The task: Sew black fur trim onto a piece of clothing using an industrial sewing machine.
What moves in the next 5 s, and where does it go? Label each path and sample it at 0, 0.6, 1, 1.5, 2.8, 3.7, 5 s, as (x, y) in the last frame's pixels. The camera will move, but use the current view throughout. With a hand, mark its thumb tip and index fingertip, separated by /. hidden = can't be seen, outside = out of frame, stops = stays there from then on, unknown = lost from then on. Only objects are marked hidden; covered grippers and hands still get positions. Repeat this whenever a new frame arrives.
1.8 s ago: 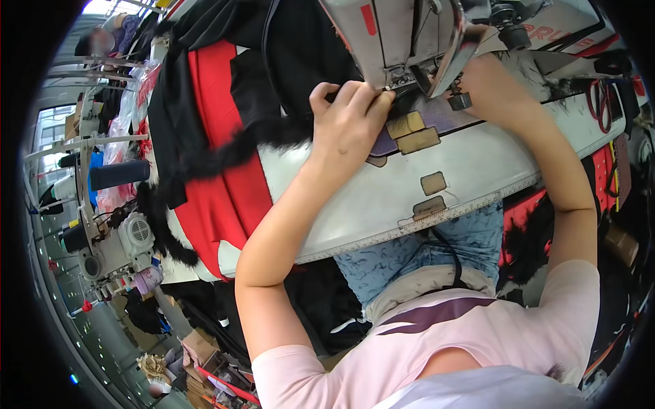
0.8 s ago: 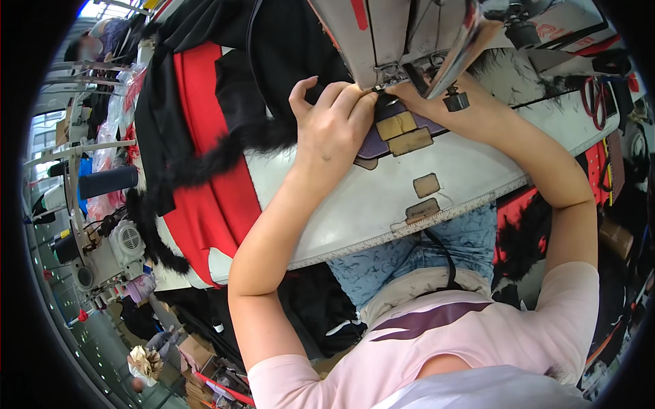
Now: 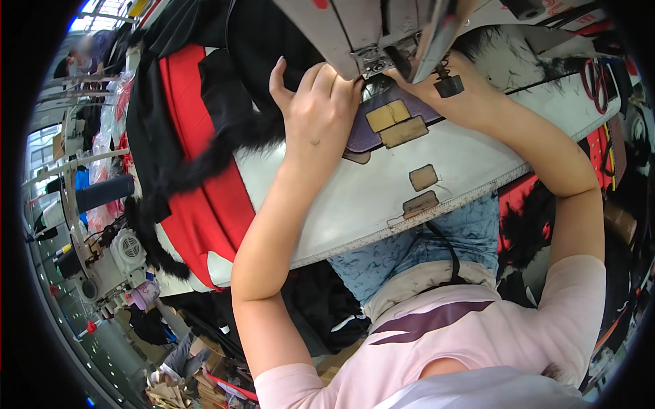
black fur trim strip: (233, 138) (230, 140) (226, 141) (220, 148) (228, 159) (235, 159) (235, 158)
black garment: (264, 51) (259, 52) (257, 45) (257, 38) (263, 44) stops
left hand: (354, 86)/(346, 90) (356, 83)/(349, 81) (351, 82)/(340, 79) (334, 87)/(336, 80) (356, 103)/(357, 92) (357, 102)/(356, 87) (345, 85)/(345, 79)
right hand: (394, 77)/(394, 75) (390, 76)/(397, 67) (402, 74)/(384, 62) (400, 71)/(397, 63) (387, 95)/(385, 75) (395, 88)/(396, 78) (386, 76)/(400, 66)

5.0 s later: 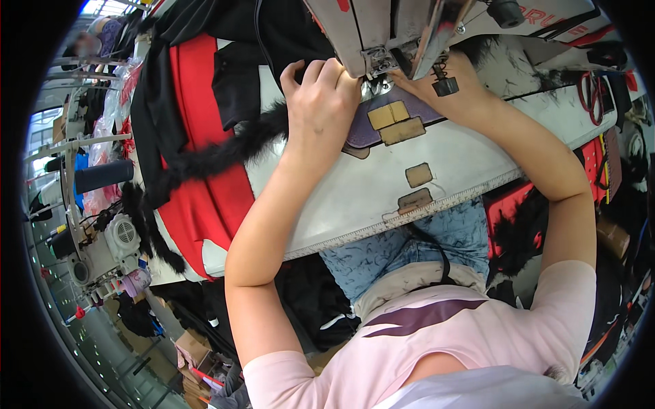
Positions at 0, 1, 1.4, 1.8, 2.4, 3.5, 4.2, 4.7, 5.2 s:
black fur trim strip: (241, 146) (235, 162) (229, 167) (234, 165) (237, 159) (244, 154) (240, 153) (237, 154) (233, 157)
black garment: (278, 36) (280, 35) (280, 36) (280, 37) (279, 37) (269, 40) (279, 34) (276, 28) (285, 23)
left hand: (352, 84)/(352, 79) (363, 98)/(368, 87) (351, 97)/(352, 82) (357, 93)/(357, 84) (363, 98)/(362, 89) (353, 88)/(356, 81) (355, 85)/(359, 80) (352, 82)/(354, 81) (358, 97)/(358, 90)
right hand: (390, 79)/(404, 71) (423, 86)/(407, 79) (396, 94)/(376, 81) (388, 91)/(383, 76) (398, 93)/(395, 74) (409, 86)/(402, 74) (405, 80)/(397, 66) (404, 76)/(394, 65) (403, 78)/(399, 65)

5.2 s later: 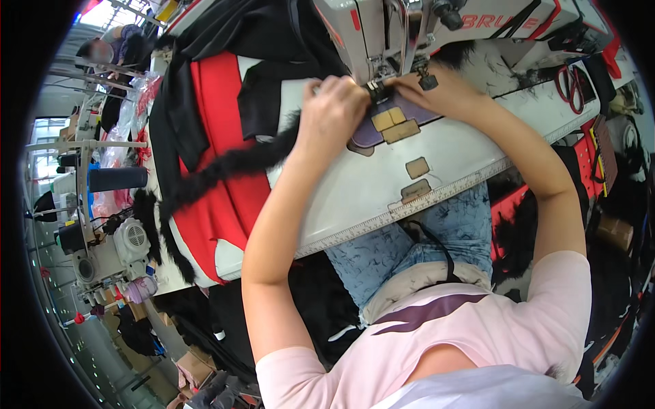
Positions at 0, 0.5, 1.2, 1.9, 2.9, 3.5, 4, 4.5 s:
black fur trim strip: (251, 160) (250, 161) (283, 231) (438, 201) (439, 189) (440, 188) (439, 188) (442, 177)
black garment: (299, 43) (302, 47) (301, 48) (305, 52) (306, 57) (302, 60) stops
left hand: (363, 106)/(362, 100) (336, 123)/(332, 109) (353, 237)/(344, 220) (364, 144)/(367, 136) (345, 127)/(355, 113) (358, 129)/(358, 117) (351, 127)/(345, 122) (367, 128)/(364, 122)
right hand: (400, 89)/(397, 79) (505, 96)/(498, 80) (351, 184)/(345, 154) (392, 140)/(387, 123) (380, 126)/(374, 119) (388, 124)/(376, 113) (389, 122)/(378, 110) (392, 122)/(379, 106)

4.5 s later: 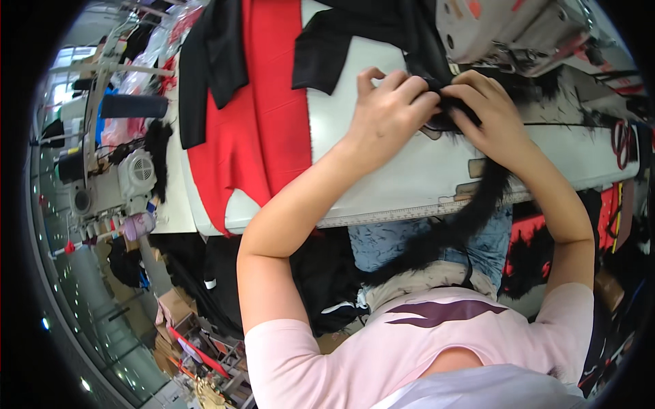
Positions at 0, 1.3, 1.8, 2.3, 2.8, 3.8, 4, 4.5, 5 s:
black fur trim strip: (492, 184) (484, 190) (477, 189) (476, 195) (478, 197) (488, 167) (485, 165) stops
black garment: (379, 20) (385, 18) (382, 17) (380, 21) (383, 20) (370, 7) (372, 4) outside outside
left hand: (430, 109)/(429, 103) (416, 108)/(419, 103) (414, 104)/(414, 95) (417, 104)/(411, 98) (411, 109)/(413, 101) (431, 104)/(441, 90) (431, 90)/(439, 77) (427, 89)/(435, 81) (416, 100)/(434, 86)
right hand: (456, 112)/(449, 90) (452, 110)/(447, 98) (444, 108)/(443, 94) (443, 106)/(442, 94) (441, 112)/(442, 98) (475, 109)/(459, 92) (467, 93)/(461, 80) (463, 88)/(457, 79) (473, 103)/(461, 87)

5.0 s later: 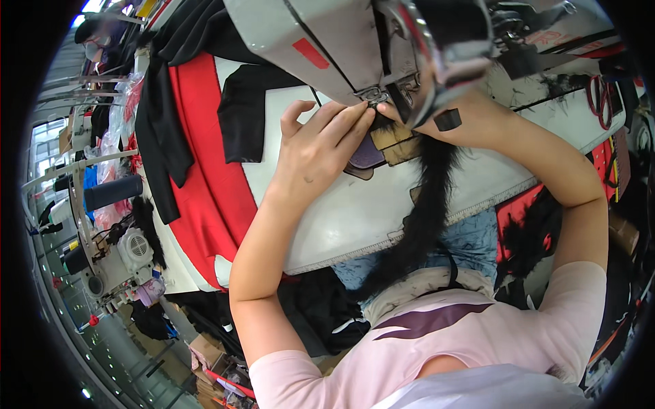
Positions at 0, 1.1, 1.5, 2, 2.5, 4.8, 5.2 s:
black garment: (246, 56) (276, 52) (268, 52) stops
left hand: (350, 133)/(365, 113) (360, 105)/(350, 98) (365, 112)/(357, 99) (366, 111)/(360, 99) (364, 114)/(359, 110) (353, 113)/(358, 101) (355, 107)/(363, 94)
right hand: (411, 119)/(392, 107) (408, 102)/(404, 91) (402, 108)/(381, 95) (395, 107)/(391, 95) (398, 109)/(390, 97) (405, 98)/(395, 89) (394, 94)/(395, 79)

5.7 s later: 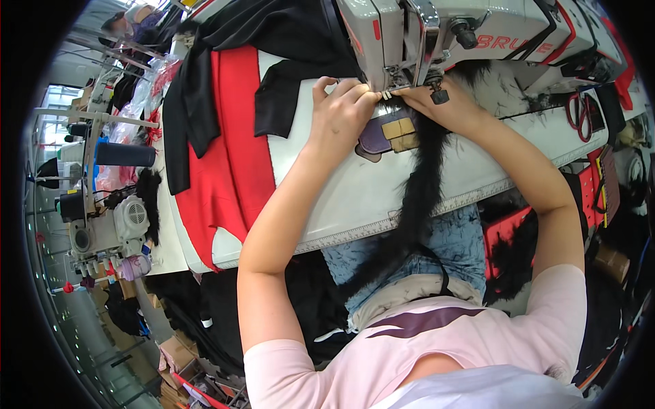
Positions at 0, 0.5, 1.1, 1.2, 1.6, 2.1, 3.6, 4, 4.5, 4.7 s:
black fur trim strip: (425, 179) (425, 173) (424, 178) (424, 179) (425, 182) (389, 200) (376, 203) (376, 207) (375, 236) (395, 246)
black garment: (307, 43) (305, 54) (315, 56) (316, 56) (314, 57) (319, 66) stops
red-handled scissors: (580, 111) (580, 111) (580, 111) (583, 106) (594, 157) (383, 166) (334, 166) (335, 164) (482, 206) (575, 177)
left hand: (370, 104)/(375, 100) (320, 123)/(316, 116) (329, 92)/(327, 96) (347, 95)/(343, 99) (347, 125)/(345, 116) (347, 124)/(346, 120) (344, 123)/(353, 116) (348, 128)/(354, 119) (341, 210)/(345, 194) (384, 241)/(394, 222)
right hand: (406, 101)/(398, 91) (496, 135)/(489, 115) (573, 106)/(586, 110) (574, 104)/(585, 106) (582, 172)/(585, 157) (441, 187)/(440, 178) (426, 174)/(434, 169) (416, 174)/(429, 164) (511, 214)/(508, 199) (572, 179)/(569, 181)

